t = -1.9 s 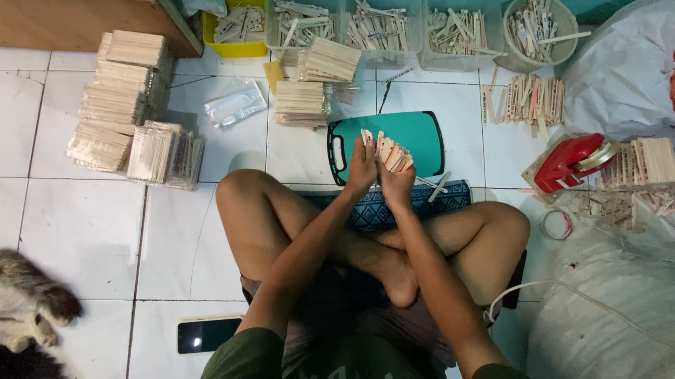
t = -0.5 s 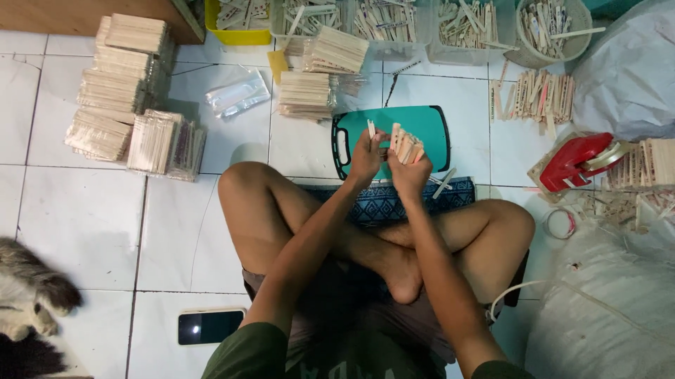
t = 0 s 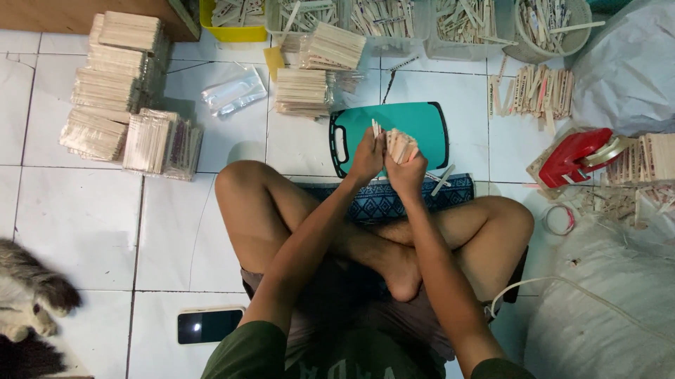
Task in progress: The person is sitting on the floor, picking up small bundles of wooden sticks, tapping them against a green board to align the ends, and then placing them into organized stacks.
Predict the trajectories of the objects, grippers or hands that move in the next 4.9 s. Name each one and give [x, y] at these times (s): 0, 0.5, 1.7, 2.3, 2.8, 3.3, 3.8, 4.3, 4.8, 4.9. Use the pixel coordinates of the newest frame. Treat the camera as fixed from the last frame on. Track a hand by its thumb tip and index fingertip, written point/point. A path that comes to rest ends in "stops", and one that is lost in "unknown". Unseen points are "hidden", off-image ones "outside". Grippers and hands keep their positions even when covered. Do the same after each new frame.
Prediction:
bundle of printed wooden sticks: [402, 146] [410, 139] [410, 138] [417, 139] [417, 139] [407, 142] [403, 145] [414, 138] [407, 142] [408, 141]
left hand: [378, 132]/[385, 133] [380, 132]/[384, 132] [378, 132]/[381, 128] [382, 130]/[385, 129] [386, 131]/[389, 134] [387, 132]/[388, 136] [388, 136]/[391, 127] [390, 135]/[393, 129] [395, 132]/[377, 124] [392, 129]/[376, 122]
right hand: [389, 148]/[395, 143] [399, 147]/[408, 132] [395, 146]/[404, 138] [401, 143]/[414, 131] [403, 143]/[415, 129] [393, 146]/[403, 139] [391, 145]/[399, 142] [397, 146]/[404, 137] [392, 141]/[393, 151] [395, 144]/[396, 146]

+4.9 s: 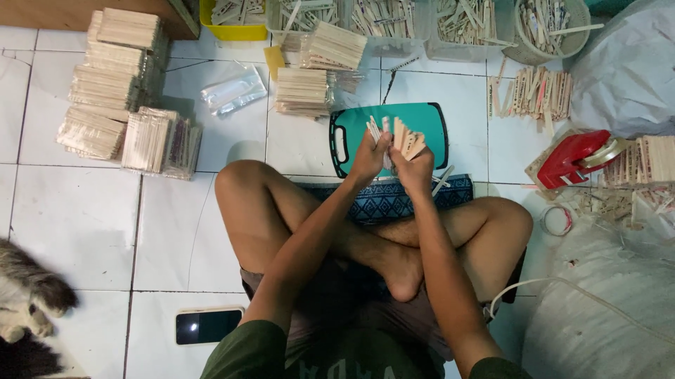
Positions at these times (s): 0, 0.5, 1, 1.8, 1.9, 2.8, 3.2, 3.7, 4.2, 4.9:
bundle of printed wooden sticks: [408, 141] [413, 141] [410, 144] [418, 144] [425, 142] [426, 141] [424, 140] [422, 140] [422, 141] [412, 146]
left hand: [392, 130]/[377, 122] [391, 134]/[392, 136] [398, 134]/[385, 127] [401, 130]/[387, 121] [402, 129]/[385, 121] [390, 131]/[390, 133] [395, 134]/[400, 144] [391, 137]/[395, 143] stops
right hand: [396, 145]/[397, 147] [395, 146]/[403, 142] [393, 145]/[403, 148] [401, 147]/[405, 150] [404, 141]/[410, 143] [415, 144]/[414, 140] [406, 144]/[417, 135] [411, 146]/[410, 147] [408, 144]/[416, 139] [398, 146]/[404, 149]

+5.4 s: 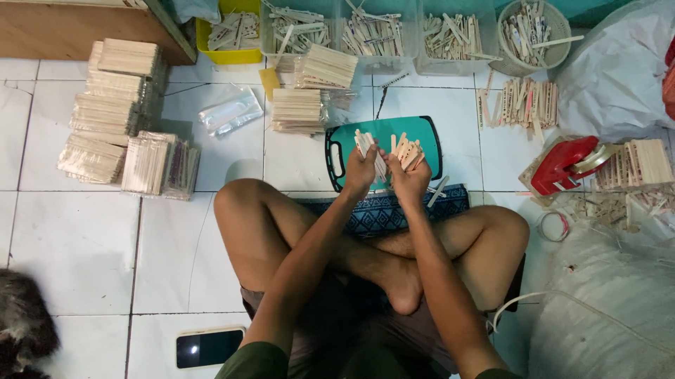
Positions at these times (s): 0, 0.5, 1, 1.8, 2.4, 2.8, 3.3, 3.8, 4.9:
bundle of printed wooden sticks: [407, 153] [412, 152] [411, 150] [420, 149] [406, 147] [400, 143] [387, 150] [397, 152] [396, 153]
bundle of pale wooden sticks: [367, 147] [367, 148] [368, 146] [365, 143] [360, 145] [364, 145] [361, 143] [352, 144] [355, 142]
left hand: [373, 143]/[381, 143] [374, 145]/[376, 140] [384, 149]/[382, 141] [376, 144]/[374, 136] [372, 143]/[376, 142] [377, 144]/[379, 141] [377, 143]/[378, 149] [358, 134]/[360, 132] [373, 134]/[369, 134]
right hand: [393, 155]/[394, 160] [401, 154]/[407, 147] [395, 157]/[399, 154] [409, 146]/[410, 145] [395, 143]/[402, 145] [391, 154]/[391, 144] [381, 150]/[385, 159] [387, 151]/[385, 149] [379, 155]/[382, 156]

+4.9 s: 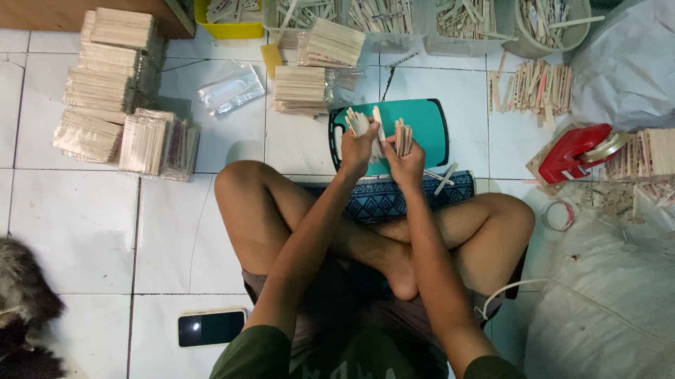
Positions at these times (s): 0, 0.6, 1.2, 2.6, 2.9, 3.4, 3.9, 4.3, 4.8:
bundle of printed wooden sticks: [403, 139] [409, 134] [402, 128] [417, 129] [396, 134] [423, 130] [409, 135] [404, 139] [403, 139]
left hand: [380, 119]/[375, 118] [382, 125]/[383, 118] [389, 131]/[386, 120] [387, 125]/[379, 123] [386, 127]/[375, 124] [376, 116]/[364, 115] [390, 131]/[382, 124] stops
right hand: [386, 140]/[388, 142] [396, 136]/[396, 132] [393, 133]/[397, 135] [407, 134]/[413, 125] [388, 130]/[387, 142] [416, 132]/[411, 125] [400, 133]/[398, 132] stops

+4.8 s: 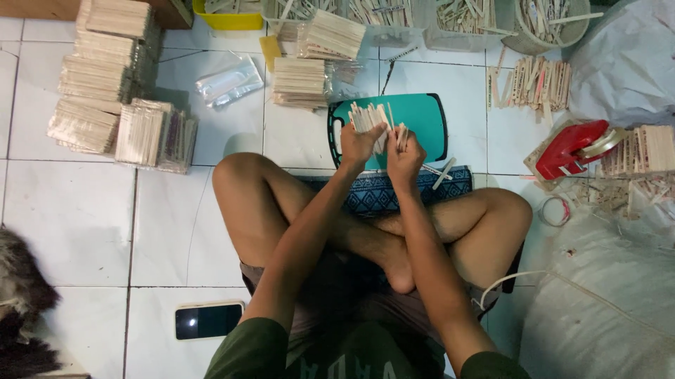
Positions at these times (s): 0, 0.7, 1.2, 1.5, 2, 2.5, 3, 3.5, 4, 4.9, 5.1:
bundle of printed wooden sticks: [401, 137] [417, 134] [420, 129] [404, 150] [433, 137] [409, 137] [416, 137] [410, 137] [446, 139] [463, 139] [469, 124]
left hand: [387, 124]/[376, 121] [390, 130]/[378, 122] [379, 125]/[370, 117] [379, 124]/[370, 117] [384, 131]/[378, 120] [388, 135]/[381, 124] [390, 134]/[384, 125] [392, 135]/[386, 129] [389, 130]/[380, 125] stops
right hand: [393, 130]/[393, 130] [405, 133]/[403, 131] [399, 132]/[408, 128] [389, 163]/[394, 157] [429, 136]/[419, 138] [397, 141]/[398, 146] [400, 137]/[399, 145] [394, 136]/[395, 152] [434, 149]/[442, 160] [451, 143]/[444, 146] [452, 116]/[453, 131]

